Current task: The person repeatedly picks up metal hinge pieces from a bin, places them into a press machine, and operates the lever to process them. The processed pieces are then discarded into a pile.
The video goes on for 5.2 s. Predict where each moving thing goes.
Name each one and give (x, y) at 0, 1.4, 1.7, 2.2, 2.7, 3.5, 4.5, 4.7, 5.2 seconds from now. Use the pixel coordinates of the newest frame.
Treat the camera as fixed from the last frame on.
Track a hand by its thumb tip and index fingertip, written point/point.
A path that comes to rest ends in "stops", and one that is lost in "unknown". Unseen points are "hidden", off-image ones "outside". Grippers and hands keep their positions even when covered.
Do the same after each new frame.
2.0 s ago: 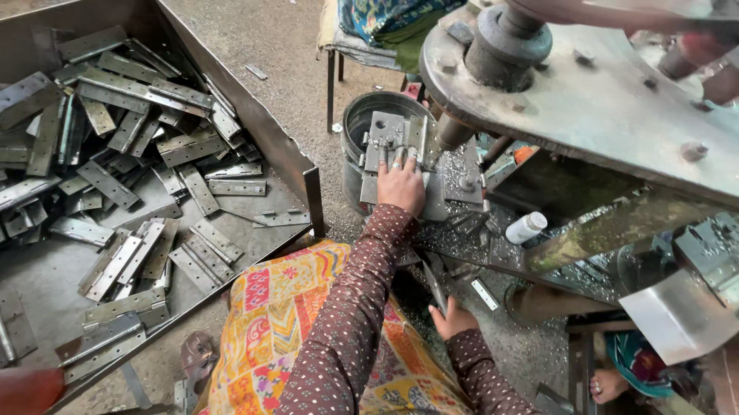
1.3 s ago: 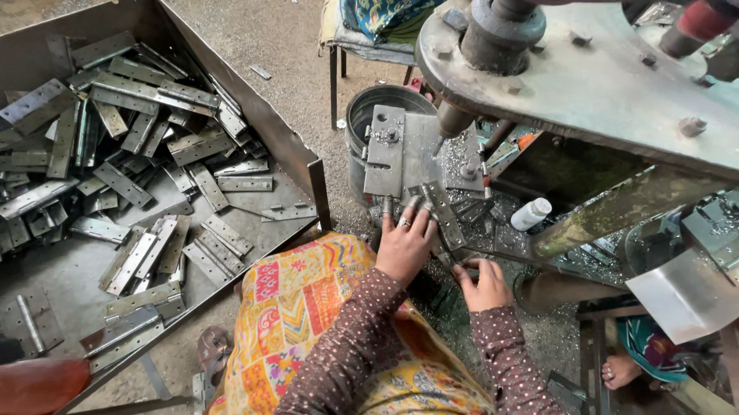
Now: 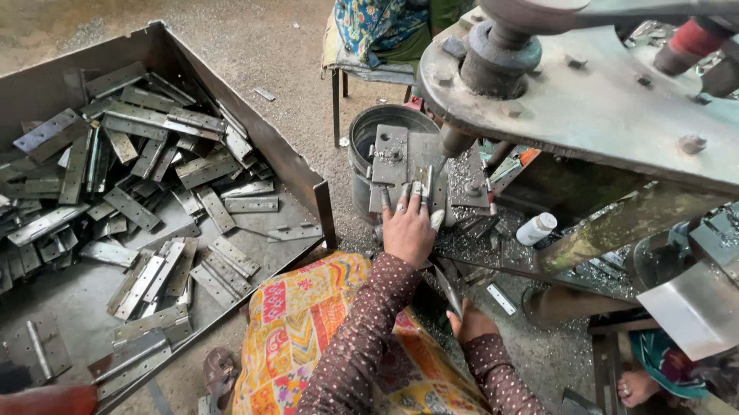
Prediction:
steel butt hinge: (426, 189) (425, 173) (424, 158) (422, 158) (421, 163) (420, 149) stops
steel butt hinge: (139, 286) (139, 286) (139, 286) (139, 286) (139, 286) (139, 286) (132, 272) (136, 273) (298, 206)
metal press lever handle: (448, 292) (450, 285) (451, 285) (452, 279) (451, 281) (451, 279) (469, 279) (471, 282) (455, 280)
left hand: (427, 220)/(421, 204) (419, 214)/(417, 207) (424, 198)/(423, 193) (423, 201)/(420, 194) (427, 209)/(418, 211) (419, 193)/(415, 192) (149, 275)/(149, 270) (146, 276)/(147, 269) (291, 201)/(286, 188)
right hand: (449, 312)/(466, 300) (445, 311)/(463, 306) (449, 305)/(469, 296) (446, 305)/(467, 302) (448, 307)/(471, 301) (447, 306)/(466, 302) (461, 302)/(479, 304) (465, 304)/(483, 303) (453, 300)/(471, 298)

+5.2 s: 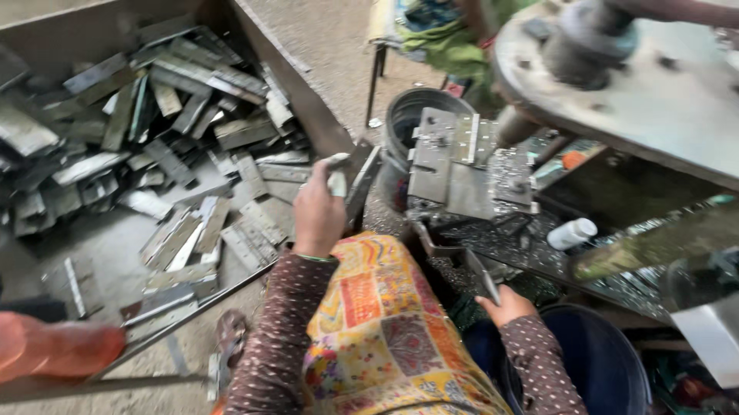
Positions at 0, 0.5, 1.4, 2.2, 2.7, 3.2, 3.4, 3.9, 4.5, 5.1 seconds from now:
steel butt hinge: (361, 182) (486, 194) (478, 181) (481, 167) (478, 161) (474, 151) (475, 148) (481, 149) (482, 134) (497, 222)
metal press lever handle: (483, 279) (485, 274) (470, 290) (479, 283) (471, 285) (474, 289) (475, 284) (471, 289) (470, 290) (487, 279)
left hand: (338, 179)/(335, 164) (463, 227)/(458, 210) (460, 209)/(454, 199) (467, 199)/(461, 189) (463, 198)/(459, 188) (461, 183)/(456, 179) (460, 189)/(455, 181) (461, 194)/(457, 186) (467, 177)/(464, 173) (470, 252)/(473, 231)
right hand: (479, 298)/(497, 299) (476, 296)/(501, 295) (467, 306)/(485, 305) (471, 306)/(488, 295) (465, 307)/(484, 301) (471, 309)/(490, 307) (467, 310)/(488, 309) (467, 310)/(486, 304) (468, 306)/(488, 298) (477, 300)/(502, 298)

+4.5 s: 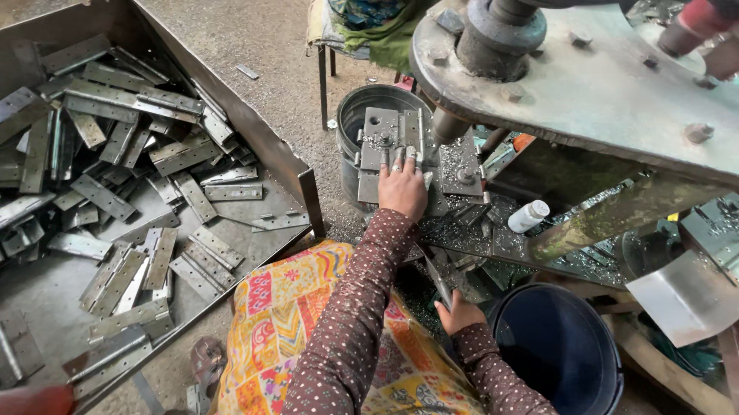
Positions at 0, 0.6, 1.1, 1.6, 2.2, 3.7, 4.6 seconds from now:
steel butt hinge: (418, 134) (431, 215) (409, 192) (423, 188) (403, 146) (419, 161) (421, 150)
metal press lever handle: (439, 282) (451, 272) (449, 267) (449, 267) (442, 282) (444, 275) (449, 263)
left hand: (418, 174)/(415, 170) (425, 250)/(426, 229) (444, 191)/(443, 183) (417, 216)/(411, 201) (403, 192)/(387, 176) (419, 189)/(412, 178) (424, 184)/(416, 177)
right hand: (438, 300)/(457, 289) (443, 293)/(468, 288) (444, 293)/(465, 289) (441, 291)/(466, 288) (439, 304)/(454, 304) (439, 301)/(459, 295) (445, 294)/(468, 288)

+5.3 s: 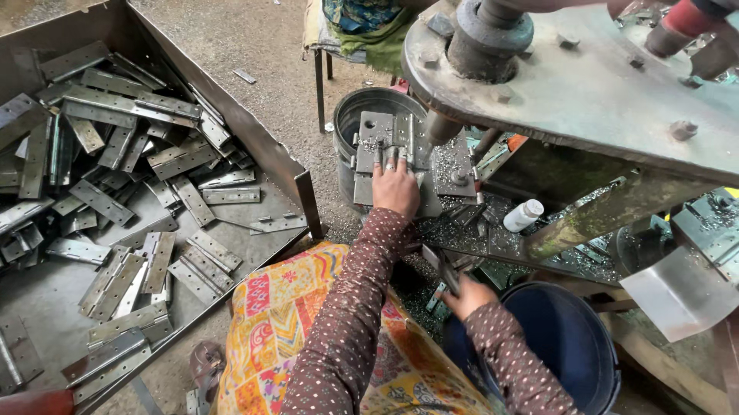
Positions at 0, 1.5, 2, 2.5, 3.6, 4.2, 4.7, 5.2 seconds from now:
steel butt hinge: (158, 262) (152, 241) (336, 182) (423, 187) (422, 158) (420, 150) (418, 135) (415, 134)
metal press lever handle: (443, 271) (461, 259) (447, 270) (446, 266) (440, 277) stops
left hand: (411, 178)/(407, 179) (154, 244)/(151, 235) (321, 181)/(322, 161) (432, 211)/(416, 197) (414, 196)/(408, 189) (417, 193)/(413, 189) (412, 173)/(409, 173) (413, 171)/(410, 170)
right hand: (442, 296)/(461, 289) (453, 280)/(473, 280) (443, 290)/(463, 286) (439, 290)/(464, 282) (437, 305)/(453, 297) (432, 307)/(449, 302) (439, 294)/(459, 292) (439, 296)/(456, 287)

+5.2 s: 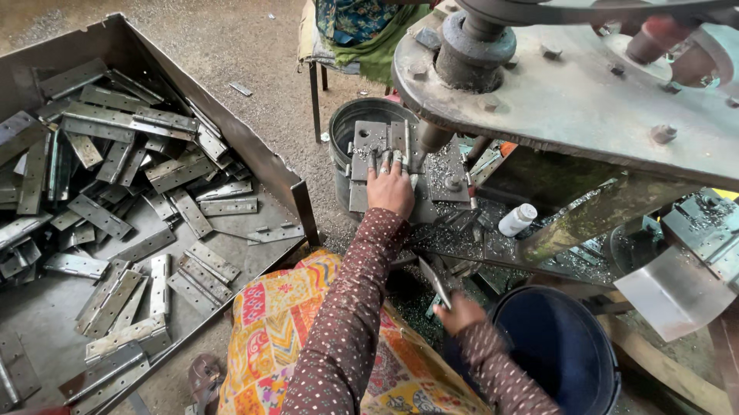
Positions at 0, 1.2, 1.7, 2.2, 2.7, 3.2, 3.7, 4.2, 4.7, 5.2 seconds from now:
steel butt hinge: (405, 143) (415, 172) (443, 203) (408, 193) (415, 181) (411, 166) (413, 151) (411, 154) (407, 146) (409, 146)
metal press lever handle: (435, 284) (443, 269) (449, 274) (443, 274) (437, 286) (438, 286) (443, 271) (442, 275) (441, 277) (438, 289)
left hand: (405, 179)/(402, 179) (420, 214)/(416, 207) (438, 219)/(437, 213) (410, 219)/(399, 199) (409, 217)/(405, 198) (406, 194)/(405, 186) (412, 192)/(409, 190) (409, 199)/(406, 198) (408, 186)/(404, 187) (414, 188)/(407, 186)
right hand: (436, 304)/(453, 295) (443, 282)/(462, 281) (443, 287)/(458, 283) (443, 294)/(462, 278) (436, 311)/(452, 304) (438, 307)/(454, 302) (440, 300)/(462, 295) (442, 304)/(461, 299) (435, 301)/(457, 297) (435, 310)/(452, 302)

